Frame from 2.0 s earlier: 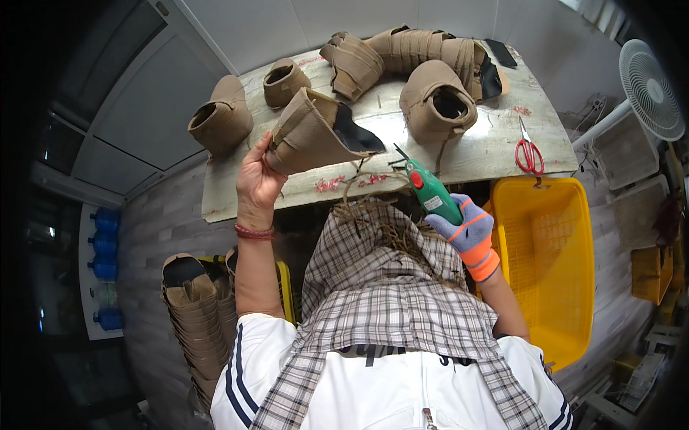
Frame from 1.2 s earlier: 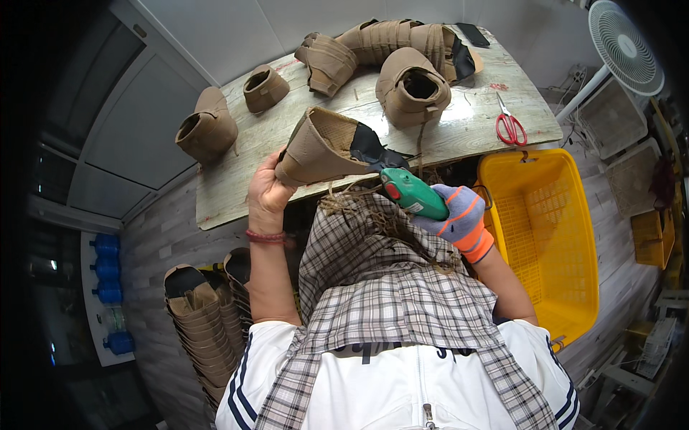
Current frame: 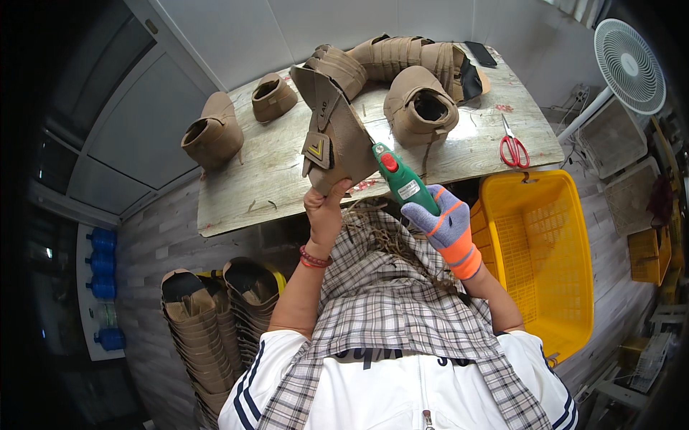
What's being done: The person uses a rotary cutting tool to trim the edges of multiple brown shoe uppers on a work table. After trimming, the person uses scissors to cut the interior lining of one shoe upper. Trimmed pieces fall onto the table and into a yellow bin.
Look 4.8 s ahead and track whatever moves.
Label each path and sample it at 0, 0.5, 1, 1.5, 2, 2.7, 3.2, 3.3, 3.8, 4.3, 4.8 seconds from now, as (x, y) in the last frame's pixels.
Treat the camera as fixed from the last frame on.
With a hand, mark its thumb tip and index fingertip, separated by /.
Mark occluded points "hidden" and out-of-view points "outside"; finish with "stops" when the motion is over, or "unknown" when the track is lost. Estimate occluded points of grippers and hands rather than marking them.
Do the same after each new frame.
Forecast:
green electric cutter: (404, 181) (416, 167) (432, 169) (430, 186) (423, 192) (416, 193) (434, 203) (433, 205) (420, 196) (410, 170) (416, 149)
brown shoe upper: (336, 134) (352, 144) (263, 75) (267, 89) stops
brown shoe upper: (333, 88) (333, 88) (333, 88) (330, 82) (290, 138) (290, 140) (339, 139) (343, 139) (349, 128) (329, 126) (332, 107)
brown shoe upper: (340, 67) (340, 67) (340, 67) (333, 64) (335, 105) hidden hidden hidden hidden (326, 58) hidden
left hand: (346, 185)/(345, 175) (362, 206)/(363, 199) (268, 97)/(257, 92) (336, 93)/(332, 96) (260, 150)/(264, 141) (224, 158)/(230, 148) (275, 143)/(285, 135) (279, 140)/(291, 132) (281, 142)/(295, 127) (299, 168)/(293, 140) (335, 189)/(335, 182)
right hand: (402, 209)/(413, 199) (414, 190)/(418, 187) (434, 188)/(437, 189) (429, 203)/(435, 204) (419, 213)/(435, 202) (418, 218)/(435, 192) (432, 230)/(451, 205) (431, 232)/(449, 207) (416, 228)/(435, 196) (407, 200)/(418, 185) (417, 174)/(421, 177)

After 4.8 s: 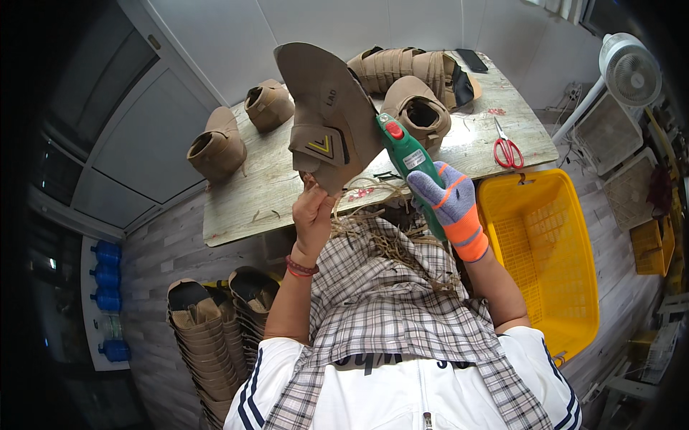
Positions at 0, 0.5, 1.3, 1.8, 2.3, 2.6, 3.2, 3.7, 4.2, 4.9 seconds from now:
green electric cutter: (408, 154) (410, 143) (439, 173) (440, 187) (425, 206) (426, 216) (416, 211) (397, 193) (395, 171) (402, 163)
brown shoe upper: (328, 118) (339, 133) (265, 101) stops
brown shoe upper: hidden hidden (331, 129) (341, 126) (333, 162) (337, 163) (349, 168) (333, 144) (333, 130) (346, 126)
brown shoe upper: hidden hidden (325, 151) (339, 143) (303, 168) (306, 170) (323, 174) (315, 161) (320, 151) (326, 156)
left hand: (334, 196)/(334, 189) (327, 212)/(325, 218) (309, 158)/(297, 163) (332, 148)/(331, 145) (262, 157)/(273, 153) (263, 163)/(275, 157) (284, 166)/(295, 160) (286, 185)/(296, 159) (318, 193)/(317, 178) (339, 223)/(334, 213)
right hand: (409, 177)/(414, 180) (415, 159)/(414, 168) (441, 183)/(441, 188) (440, 203)/(443, 207) (423, 231)/(444, 209) (423, 241)/(442, 221) (414, 237)/(433, 213) (397, 221)/(411, 199) (394, 195)/(405, 193) (405, 179)/(409, 189)

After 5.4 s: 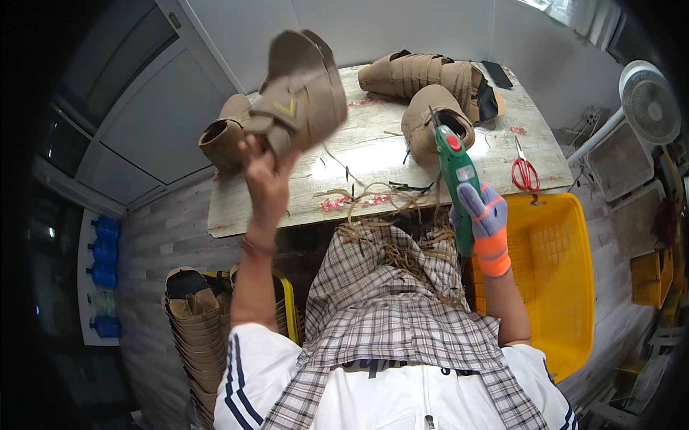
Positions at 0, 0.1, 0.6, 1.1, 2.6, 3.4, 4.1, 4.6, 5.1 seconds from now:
green electric cutter: (459, 172) (461, 178) (449, 183) (451, 212) (424, 193) (438, 160) (493, 174) (510, 185) (505, 193)
brown shoe upper: (318, 86) (286, 58) (326, 91) stops
brown shoe upper: (291, 102) (267, 68) (272, 60) (343, 148) (354, 142) (366, 141) (320, 50) stops
brown shoe upper: hidden hidden hidden hidden hidden hidden hidden (396, 79) (387, 57)
brown shoe upper: hidden hidden hidden hidden hidden hidden (374, 75) (382, 81) (369, 61)
left hand: (297, 153)/(287, 141) (278, 102)/(265, 98) (247, 61)/(255, 56) (289, 139)/(305, 132) (331, 176)/(335, 152) (350, 201)/(354, 185) (377, 85)/(379, 92) (378, 78)/(370, 83) (364, 72)/(362, 70)
right hand: (462, 186)/(458, 194) (463, 193)/(461, 198) (446, 204)/(453, 199) (444, 237)/(466, 217) (419, 220)/(432, 203) (445, 176)/(438, 185) (500, 189)/(491, 193) (517, 197)/(503, 203) (505, 207)/(500, 209)

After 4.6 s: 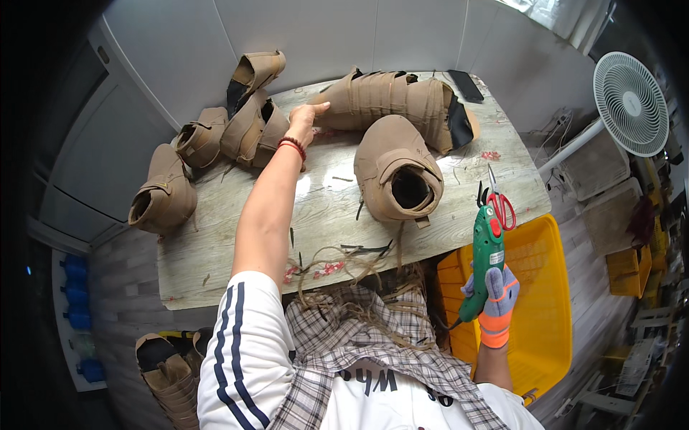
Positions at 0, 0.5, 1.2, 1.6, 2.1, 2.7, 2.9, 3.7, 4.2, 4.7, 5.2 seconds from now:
green electric cutter: (488, 248) (481, 262) (402, 310) (394, 324) (370, 330) (354, 303) (359, 293) (388, 262) (434, 248) (417, 281) (429, 296)
brown shoe upper: (351, 101) (338, 78) (276, 224) (284, 227) (288, 234) (269, 210) (268, 195) (308, 190) (230, 91) (227, 137) (227, 137)
brown shoe upper: (334, 105) (317, 85) (239, 266) (247, 269) (244, 276) (240, 272) (242, 253) (281, 248) (205, 93) (272, 215) (295, 226)
left hand: (328, 103)/(321, 107) (311, 101)/(308, 97) (188, 256)/(203, 243) (204, 257)/(215, 248) (193, 277)/(211, 261) (236, 311)/(228, 288) (260, 307)/(257, 296) (279, 313)/(285, 302) (219, 124)/(208, 119) (205, 204)/(226, 190) (236, 223)/(257, 211)
right hand: (495, 268)/(477, 266) (480, 282)/(475, 277) (396, 335)/(421, 311) (392, 350)/(414, 327) (375, 359)/(392, 326) (359, 338)/(370, 309) (362, 326)/(371, 305) (395, 282)/(391, 284) (442, 278)/(433, 275) (408, 311)/(436, 283) (421, 320)/(446, 297)

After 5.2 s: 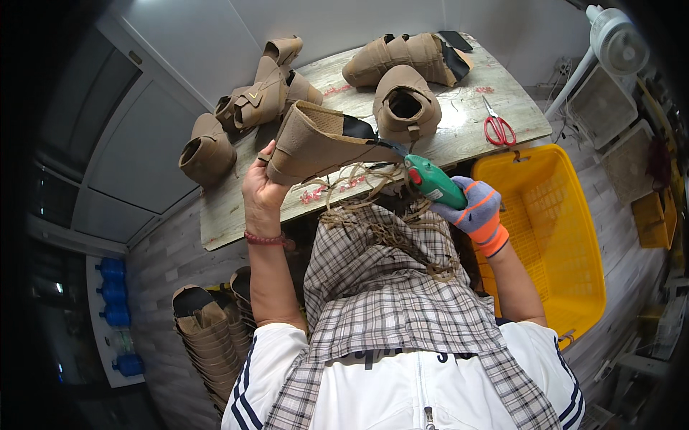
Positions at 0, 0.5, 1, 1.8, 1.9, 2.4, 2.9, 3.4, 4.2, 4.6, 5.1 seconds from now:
green electric cutter: (434, 183) (418, 188) (398, 185) (394, 152) (397, 148) (440, 115) (493, 134) (492, 145) (420, 175) (405, 192) (416, 190)
brown shoe upper: (318, 144) (327, 145) (318, 132) (311, 110) (319, 111) (320, 71) (334, 103) stops
nested bunch of brown shoe uppers: (375, 59) (375, 59) (375, 59) (375, 59) (375, 59) (375, 59) (375, 59) (382, 52) (275, 141) (277, 159) (282, 163)
left hand: (270, 143)/(286, 132) (280, 139)/(297, 130) (271, 144)/(287, 127) (334, 175)/(334, 168) (338, 177)/(339, 169) (310, 138)/(305, 124) (346, 78)/(340, 81) (368, 61)/(366, 60) (218, 155)/(235, 138) (220, 174)/(236, 159) (225, 175)/(242, 162)
right hand: (430, 207)/(450, 184) (418, 216)/(432, 189) (399, 217)/(412, 187) (397, 179)/(404, 171) (400, 175)/(405, 171) (450, 132)/(439, 143) (502, 146)/(489, 157) (497, 156)/(487, 164) (417, 202)/(437, 176) (406, 220)/(426, 194) (416, 218)/(434, 192)

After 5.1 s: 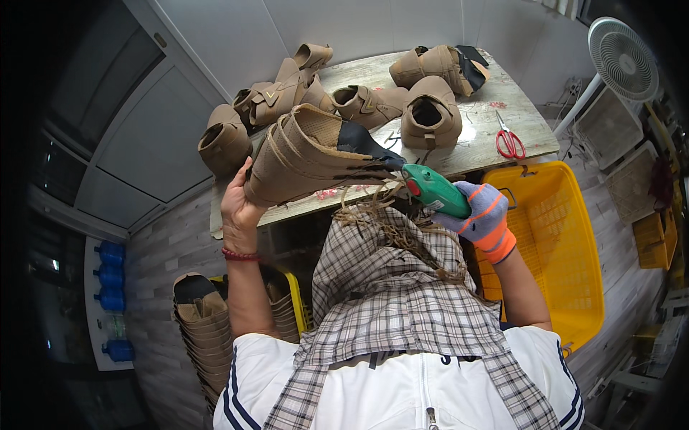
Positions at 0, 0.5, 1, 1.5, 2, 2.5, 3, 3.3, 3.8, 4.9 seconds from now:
green electric cutter: (435, 190) (421, 190) (394, 184) (385, 164) (402, 164) (402, 151) (411, 137) (420, 115) (461, 123) (423, 178)
nested bunch of brown shoe uppers: (307, 154) (315, 153) (304, 144) (300, 134) (316, 128) (326, 120) (336, 124) (338, 123) (319, 54) (318, 140)
left hand: (246, 162)/(264, 151) (254, 160)/(271, 149) (250, 174)/(264, 154) (280, 193)/(275, 170) (293, 187)/(291, 167) (326, 192)/(326, 187) (327, 205)/(334, 193) (322, 195)/(324, 180) (308, 75)/(305, 71) (263, 146)/(279, 137)
right hand: (433, 217)/(452, 192) (421, 218)/(440, 193) (396, 217)/(413, 187) (388, 191)/(398, 178) (402, 188)/(415, 176) (404, 171)/(412, 171) (414, 151)/(416, 163) (428, 126)/(424, 143) (467, 133)/(463, 150) (421, 205)/(441, 184)

